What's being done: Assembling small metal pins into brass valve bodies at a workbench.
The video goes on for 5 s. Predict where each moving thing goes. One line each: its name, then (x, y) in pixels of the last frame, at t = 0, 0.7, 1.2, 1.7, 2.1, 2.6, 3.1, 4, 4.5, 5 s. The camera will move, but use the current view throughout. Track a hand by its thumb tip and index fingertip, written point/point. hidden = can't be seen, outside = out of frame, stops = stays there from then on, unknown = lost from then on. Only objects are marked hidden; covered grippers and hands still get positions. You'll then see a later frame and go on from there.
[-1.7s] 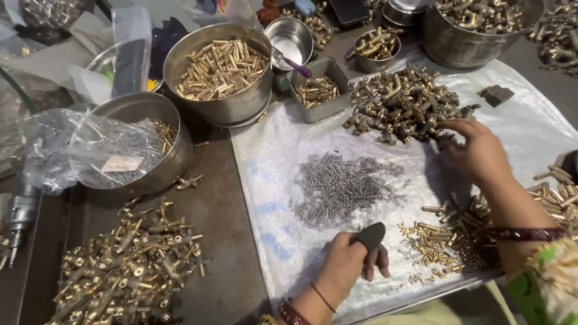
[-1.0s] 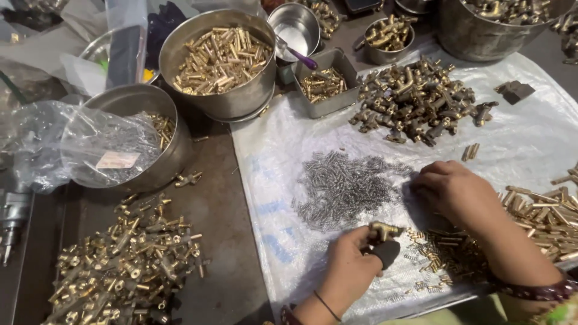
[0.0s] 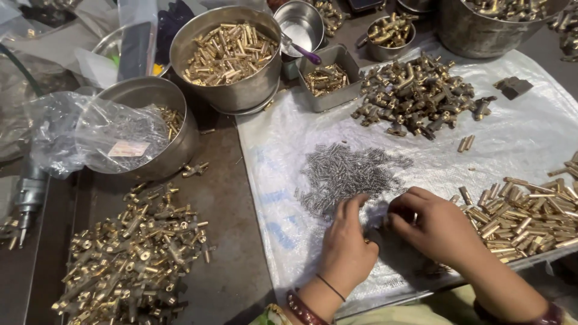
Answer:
brass valve body: (382, 226) (390, 247) (402, 231) (403, 237) (386, 227) (389, 240) (390, 245) (374, 243) (369, 247) (373, 258)
brass pin: hidden hidden hidden (462, 193) (427, 201) (400, 232) (395, 237) hidden hidden hidden
left hand: (364, 242)/(360, 199) (384, 263)/(389, 245) (396, 240)/(405, 229) (390, 252)/(400, 229) (402, 250)/(394, 220) (392, 261)/(402, 249) (396, 263)/(405, 254) (381, 217)/(392, 235) (367, 209)/(380, 231) (384, 230)/(396, 241)
right hand: (387, 219)/(390, 207) (434, 222)/(425, 204) (428, 229)/(421, 219) (461, 199)/(471, 190) (434, 213)/(425, 194) (409, 237)/(405, 221) (410, 243)/(400, 236) (409, 225)/(407, 209) (388, 241)/(386, 228) (430, 174)/(427, 163)

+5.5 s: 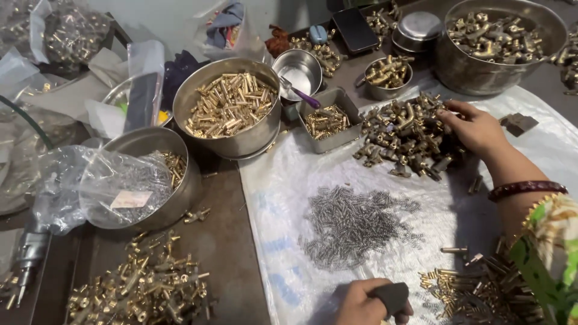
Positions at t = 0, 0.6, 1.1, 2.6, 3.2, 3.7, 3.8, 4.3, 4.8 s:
heap of brass valve bodies: (411, 135) (406, 160) (403, 170) stops
brass valve body: hidden hidden (465, 226) (368, 264) (397, 292) (396, 308) (393, 305) (379, 292) (379, 295)
left hand: (401, 287)/(404, 305) (395, 291)/(403, 293) (387, 294)/(399, 289) (381, 274)/(387, 261) (402, 310)/(404, 284) (402, 290)/(411, 301) (395, 280)/(404, 289) (371, 258)/(392, 289) (369, 258)/(386, 283)
right hand: (442, 117)/(449, 104) (429, 174)/(431, 158) (458, 237)/(461, 216) (458, 263)/(456, 244) (424, 283)/(414, 268) (443, 264)/(437, 245) (449, 271)/(443, 258) (419, 270)/(423, 258) (397, 299)/(397, 283)

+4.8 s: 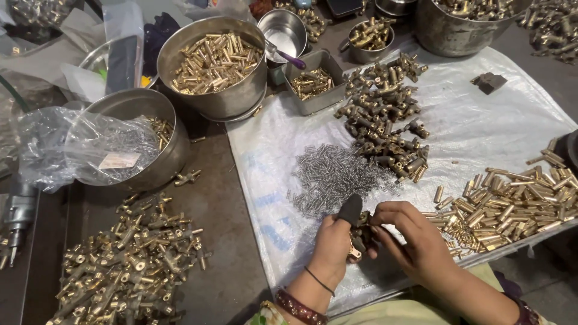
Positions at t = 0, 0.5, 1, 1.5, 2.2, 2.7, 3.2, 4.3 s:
brass valve body: (355, 254) (358, 253) (362, 252) (358, 253) (347, 238) hidden hidden hidden
brass valve body: hidden hidden (412, 163) (390, 178) (351, 220) (380, 214) (370, 209) (381, 232)
left hand: (353, 200)/(369, 221) (360, 204)/(368, 223) (372, 215)/(381, 227) (358, 206)/(380, 209) (344, 200)/(352, 194) (378, 229)/(379, 210) (373, 226)/(378, 213) (380, 247)/(388, 229)
right hand: (379, 233)/(379, 218) (378, 232)/(380, 218) (408, 171)/(407, 156) (400, 198)/(391, 178) (369, 236)/(354, 217) (404, 220)/(394, 207) (414, 224)/(397, 198) (391, 214)/(386, 210)

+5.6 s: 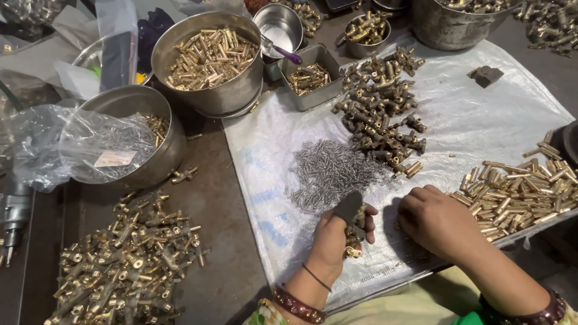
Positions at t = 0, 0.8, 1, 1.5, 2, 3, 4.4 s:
brass valve body: (352, 237) (354, 243) (358, 247) (358, 249) hidden hidden hidden
brass valve body: (359, 220) (362, 223) (370, 230) (369, 236) hidden hidden hidden
brass valve body: hidden hidden hidden hidden (420, 145) (348, 238) (359, 252)
left hand: (355, 202)/(375, 215) (356, 203)/(372, 217) (363, 207)/(377, 224) (366, 216)/(377, 234) (152, 223)/(130, 207) (359, 251)/(368, 226) (360, 266)/(362, 256)
right hand: (404, 224)/(400, 210) (377, 229)/(378, 214) (388, 232)/(384, 220) (386, 238)/(390, 227) (433, 164)/(424, 147) (365, 199)/(367, 193) (440, 200)/(435, 189)

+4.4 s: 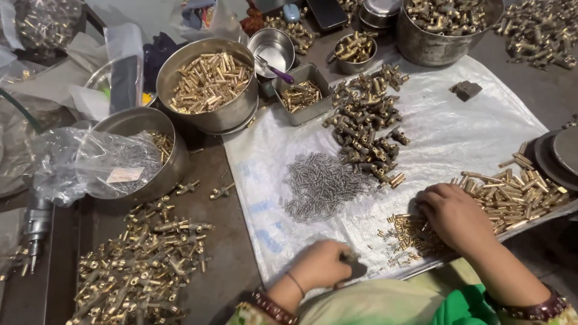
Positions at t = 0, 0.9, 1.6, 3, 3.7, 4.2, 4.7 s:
brass valve body: (349, 257) (369, 229) (340, 201) (357, 219) (354, 182) (355, 196) (367, 214)
left hand: (349, 270)/(351, 261) (364, 247)/(373, 238) (336, 179)/(353, 202) (353, 196)/(365, 212) (340, 161)/(359, 180) (345, 183)/(356, 195) (358, 173)/(390, 182)
right hand: (423, 209)/(419, 198) (380, 217)/(368, 216) (378, 258)/(370, 247) (366, 220)/(365, 206) (373, 180)/(372, 169) (370, 184)/(367, 173) (374, 203)/(366, 205)

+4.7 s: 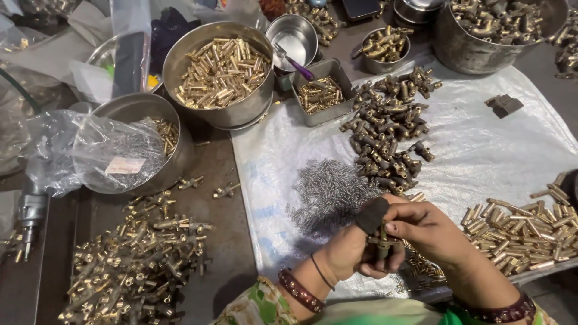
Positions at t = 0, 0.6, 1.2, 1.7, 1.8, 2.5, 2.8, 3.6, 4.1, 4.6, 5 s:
brass valve body: (382, 242) (361, 220) (362, 224) (366, 230) (363, 233) (370, 236) (376, 257) hidden hidden hidden hidden
brass valve body: hidden hidden hidden hidden hidden hidden (411, 159) (366, 204) (361, 221) stops
left hand: (379, 200)/(413, 212) (360, 197)/(374, 218) (353, 198)/(370, 224) (360, 205)/(366, 223) (360, 208)/(366, 227) (365, 210)/(374, 236) (382, 244)/(385, 258) (370, 217)/(373, 210) (363, 238)/(377, 224) stops
right hand: (390, 228)/(381, 228) (393, 228)/(389, 216) (384, 222)/(382, 211) (374, 233)/(373, 223) (372, 232)/(370, 222) (395, 212)/(393, 202) (416, 170)/(416, 158) (382, 239)/(376, 224) (390, 226)/(386, 214) (389, 226)/(387, 214) (392, 229)/(387, 220)

